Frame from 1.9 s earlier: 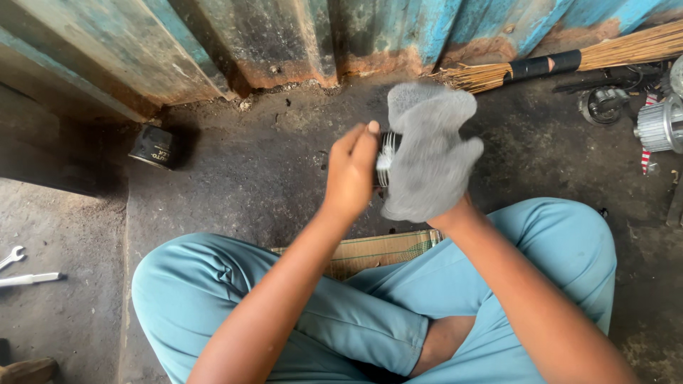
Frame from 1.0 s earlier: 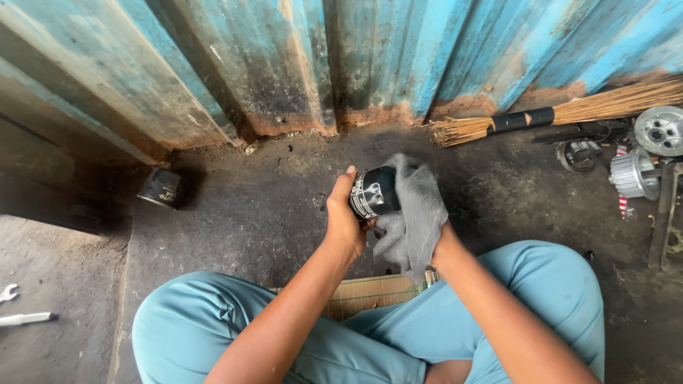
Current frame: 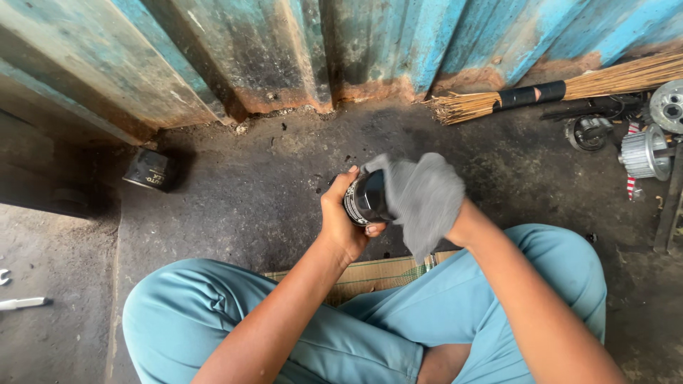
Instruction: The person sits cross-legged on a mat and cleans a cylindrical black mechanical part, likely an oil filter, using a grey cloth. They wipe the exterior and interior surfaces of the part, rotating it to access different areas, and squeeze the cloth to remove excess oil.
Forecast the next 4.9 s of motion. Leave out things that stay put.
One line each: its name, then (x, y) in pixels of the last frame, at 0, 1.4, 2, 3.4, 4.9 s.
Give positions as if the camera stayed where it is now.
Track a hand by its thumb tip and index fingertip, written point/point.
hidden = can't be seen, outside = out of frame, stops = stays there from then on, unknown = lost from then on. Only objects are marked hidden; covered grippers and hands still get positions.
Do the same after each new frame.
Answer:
black oil filter with white print: (368, 198) (357, 202) (366, 193) (387, 195) (403, 186)
grey cloth: (424, 201) (407, 219) (408, 216) (425, 206) (435, 200)
left hand: (352, 165)/(373, 181) (348, 163)/(384, 167) (360, 163)/(384, 168) (399, 193)/(387, 171) (387, 160)/(392, 175)
right hand: (401, 201)/(400, 180) (377, 237)/(382, 196) (378, 233)/(390, 190) (419, 184)/(404, 178) (393, 196)/(403, 173)

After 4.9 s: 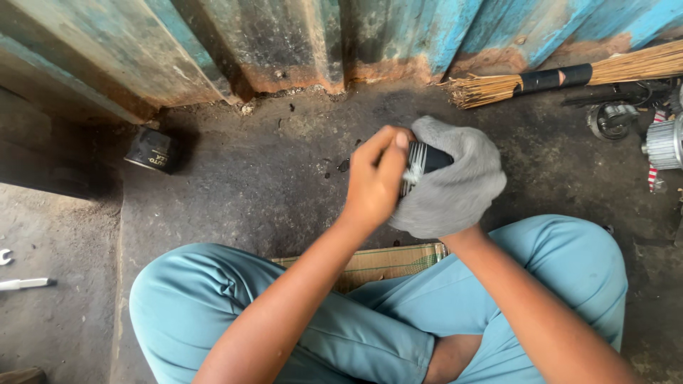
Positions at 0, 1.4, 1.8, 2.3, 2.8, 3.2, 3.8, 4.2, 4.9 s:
black oil filter with white print: (424, 165) (395, 163) (422, 175) (405, 154) (420, 147) (420, 171) (403, 135) (423, 165) (396, 140)
grey cloth: (454, 181) (427, 177) (454, 183) (438, 165) (455, 166) (455, 174) (441, 160) (457, 173) (437, 188)
left hand: (408, 137)/(411, 154) (376, 131)/(390, 153) (437, 183)/(428, 156) (380, 129)/(400, 145) (419, 147)/(407, 140) (441, 179)/(416, 150) (406, 123)/(391, 134) (440, 176)/(418, 135) (354, 118)/(387, 122)
right hand: (411, 176)/(420, 152) (401, 186)/(409, 159) (446, 144)/(425, 145) (409, 170)/(421, 141) (430, 148)/(423, 137) (443, 142)/(423, 143) (427, 143)/(411, 141) (432, 147)/(418, 143) (387, 204)/(395, 144)

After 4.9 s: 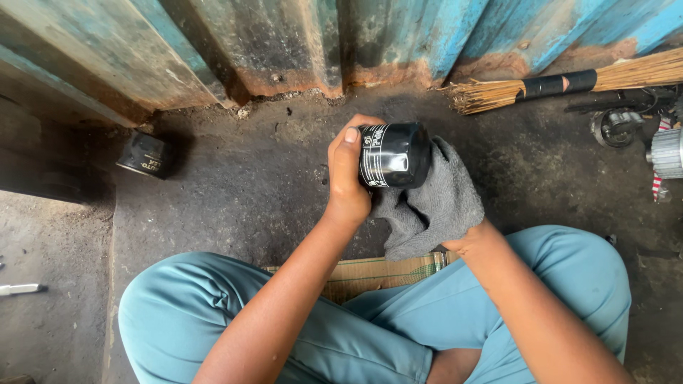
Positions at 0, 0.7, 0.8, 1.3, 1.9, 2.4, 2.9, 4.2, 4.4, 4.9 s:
black oil filter with white print: (394, 156) (393, 155) (397, 155) (416, 166) (405, 186) (408, 178) (429, 161) (458, 164) (457, 172) (456, 171)
grey cloth: (435, 205) (429, 205) (429, 205) (444, 200) (436, 188) (441, 183) (457, 193) (487, 183) stops
left hand: (351, 133)/(384, 136) (359, 130)/(387, 138) (375, 134)/(383, 138) (423, 182)/(405, 144) (399, 212)/(410, 157) (388, 186)/(407, 150) (411, 193)/(412, 119) (412, 199)/(423, 170) (401, 209)/(418, 173) (403, 208)/(419, 166)
right hand: (384, 220)/(392, 158) (406, 186)/(397, 163) (409, 183)/(399, 168) (439, 159)/(420, 157) (426, 185)/(418, 159) (392, 230)/(398, 153) (471, 161)/(455, 143) (504, 146)/(467, 135) (504, 153)/(467, 140) (498, 158)/(470, 144)

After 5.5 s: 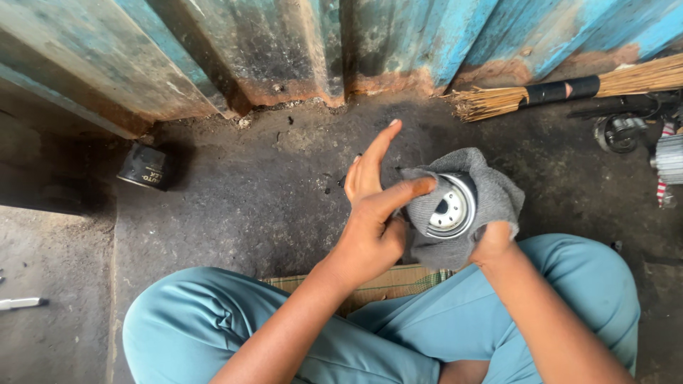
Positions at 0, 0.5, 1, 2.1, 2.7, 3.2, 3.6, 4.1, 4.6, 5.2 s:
black oil filter with white print: (451, 205) (455, 203) (460, 192) (459, 173) (441, 174) (460, 179) (469, 174) (483, 160) (452, 180) (546, 155)
grey cloth: (480, 208) (486, 202) (493, 196) (461, 207) (448, 200) (467, 199) (477, 200) (481, 193) (462, 200) (489, 188)
left hand: (391, 220)/(433, 189) (390, 213)/(433, 190) (399, 230)/(427, 179) (382, 185)/(390, 178) (368, 167)/(375, 162) (400, 172)/(388, 194) (409, 182)/(409, 192) (413, 186)/(418, 147) (407, 226)/(426, 177) (404, 216)/(416, 138)
right hand: (482, 182)/(454, 171) (493, 174)/(466, 163) (502, 169)/(471, 158) (500, 157)/(470, 150) (484, 150)/(460, 145) (502, 149)/(477, 146) (510, 146)/(483, 142) (523, 146)/(497, 131) (478, 147)/(448, 146) (571, 135)/(534, 128)

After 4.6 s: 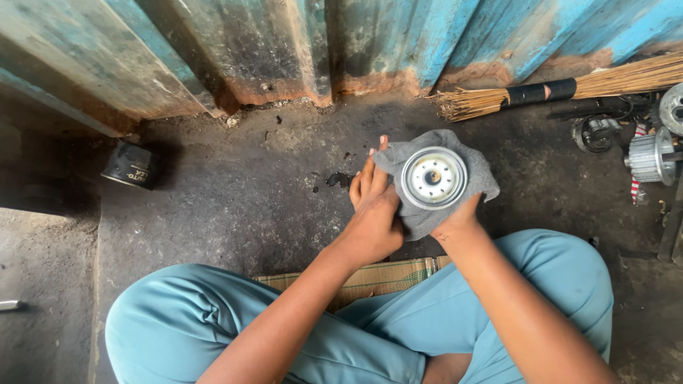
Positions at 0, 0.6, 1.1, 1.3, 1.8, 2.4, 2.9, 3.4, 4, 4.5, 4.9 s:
black oil filter with white print: (433, 178) (522, 154) (494, 154) (516, 152) (482, 156) (470, 164) (478, 142) (486, 144) (474, 121) (465, 121) (481, 127)
grey cloth: (443, 197) (469, 186) (468, 191) (474, 182) (462, 189) (439, 196) (469, 184) (476, 185) (477, 181) (454, 178) (458, 182)
left hand: (391, 223)/(409, 175) (387, 213)/(398, 136) (413, 210)/(398, 138) (385, 170)/(383, 130) (395, 186)/(392, 133) (383, 167)/(421, 166) (441, 216)/(431, 213) (446, 250)/(459, 236) (448, 290)/(472, 276) (448, 268)/(452, 247) (432, 226)/(432, 220)
right hand: (458, 146)/(429, 145) (545, 135)/(511, 128) (531, 141)/(495, 134) (546, 139)/(508, 133) (520, 144)/(480, 142) (482, 156)/(445, 161) (501, 149)/(463, 152) (506, 141)/(466, 146) (506, 111)/(459, 114) (495, 129)/(452, 119) (505, 126)/(464, 119)

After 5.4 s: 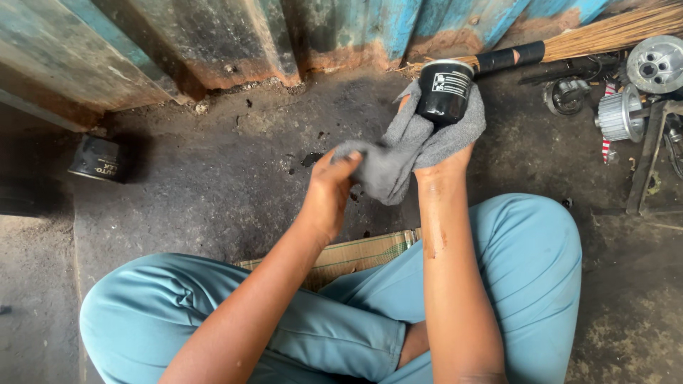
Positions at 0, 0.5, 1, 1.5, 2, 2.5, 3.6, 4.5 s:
black oil filter with white print: (444, 92) (433, 96) (440, 95) (441, 73) (427, 84) (408, 124) (413, 133) (423, 133)
grey cloth: (409, 147) (428, 139) (431, 144) (431, 137) (375, 133) (347, 136) (250, 127) (456, 191)
left hand: (355, 151)/(369, 152) (374, 188)/(377, 180) (402, 239)/(410, 235) (413, 222)/(395, 225) (289, 119)/(296, 126) (253, 101)/(276, 102) (207, 96)/(230, 110) (457, 251)/(458, 238)
right hand: (468, 78)/(427, 78) (468, 77)/(417, 90) (477, 89)/(433, 93) (488, 69)/(430, 67) (478, 70)/(428, 68) (456, 106)/(408, 96) (402, 139)/(432, 113) (623, 55)/(583, 16)

